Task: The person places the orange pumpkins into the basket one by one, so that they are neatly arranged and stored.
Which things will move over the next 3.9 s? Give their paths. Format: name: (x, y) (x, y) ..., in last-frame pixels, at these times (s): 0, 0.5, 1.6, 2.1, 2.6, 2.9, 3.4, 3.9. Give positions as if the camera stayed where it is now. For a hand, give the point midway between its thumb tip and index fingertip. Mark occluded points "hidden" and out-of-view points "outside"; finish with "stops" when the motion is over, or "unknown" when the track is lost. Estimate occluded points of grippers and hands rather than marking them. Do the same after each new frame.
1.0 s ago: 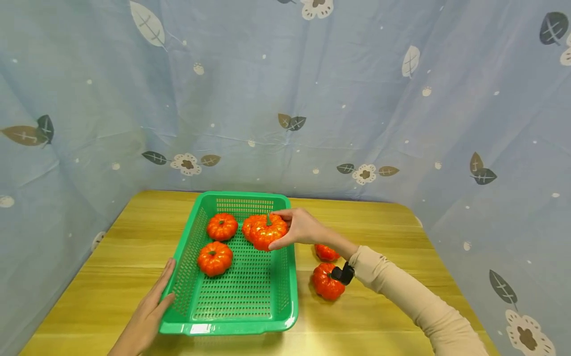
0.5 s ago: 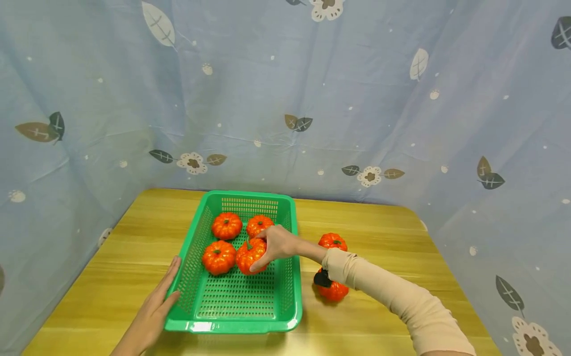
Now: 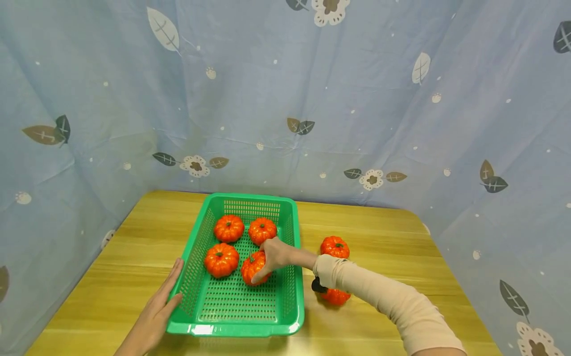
right hand: (257, 272) (256, 272) (257, 274) (266, 265) (303, 246) (328, 256) (342, 281) (343, 284)

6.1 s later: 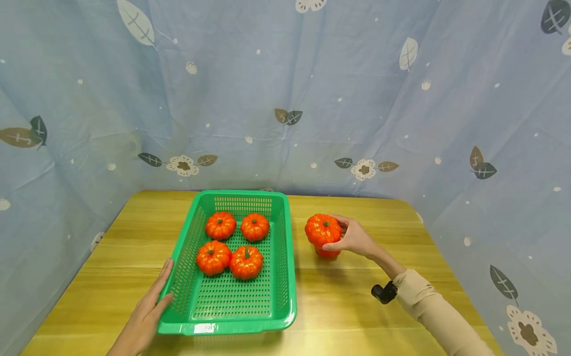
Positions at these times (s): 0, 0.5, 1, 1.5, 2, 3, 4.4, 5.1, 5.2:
orange pumpkin: (322, 230) (287, 213) (233, 226) (215, 284) (213, 296) (206, 304) stops
right hand: (320, 231) (283, 215) (230, 228) (220, 288) (217, 295) (206, 303) (204, 303) (219, 260) (235, 247)

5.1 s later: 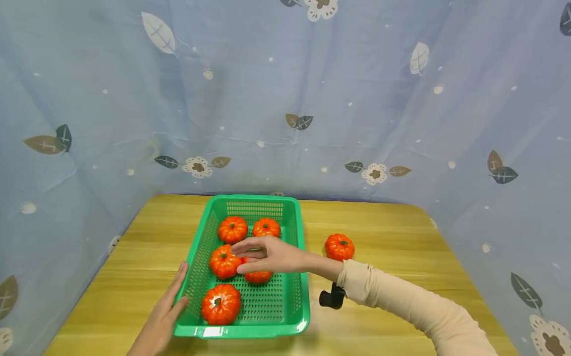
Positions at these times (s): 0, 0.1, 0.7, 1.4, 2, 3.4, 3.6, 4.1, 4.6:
orange pumpkin: (339, 248) (339, 248) (339, 248) (339, 248) (339, 248) (336, 223) (326, 226) (286, 233) (258, 253)
right hand: (233, 261) (249, 248) (337, 244) (366, 260) (347, 251) (332, 225) (323, 226) (282, 234) (255, 252)

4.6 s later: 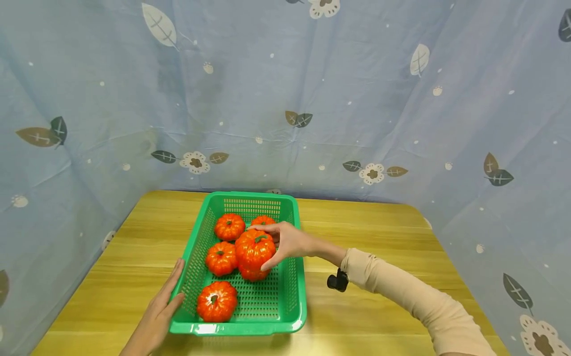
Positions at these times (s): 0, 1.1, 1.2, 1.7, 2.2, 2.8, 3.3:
orange pumpkin: (255, 250) (253, 302) (254, 302) (257, 303) (262, 303) stops
right hand: (252, 249) (250, 303) (250, 303) (258, 305) (265, 308) stops

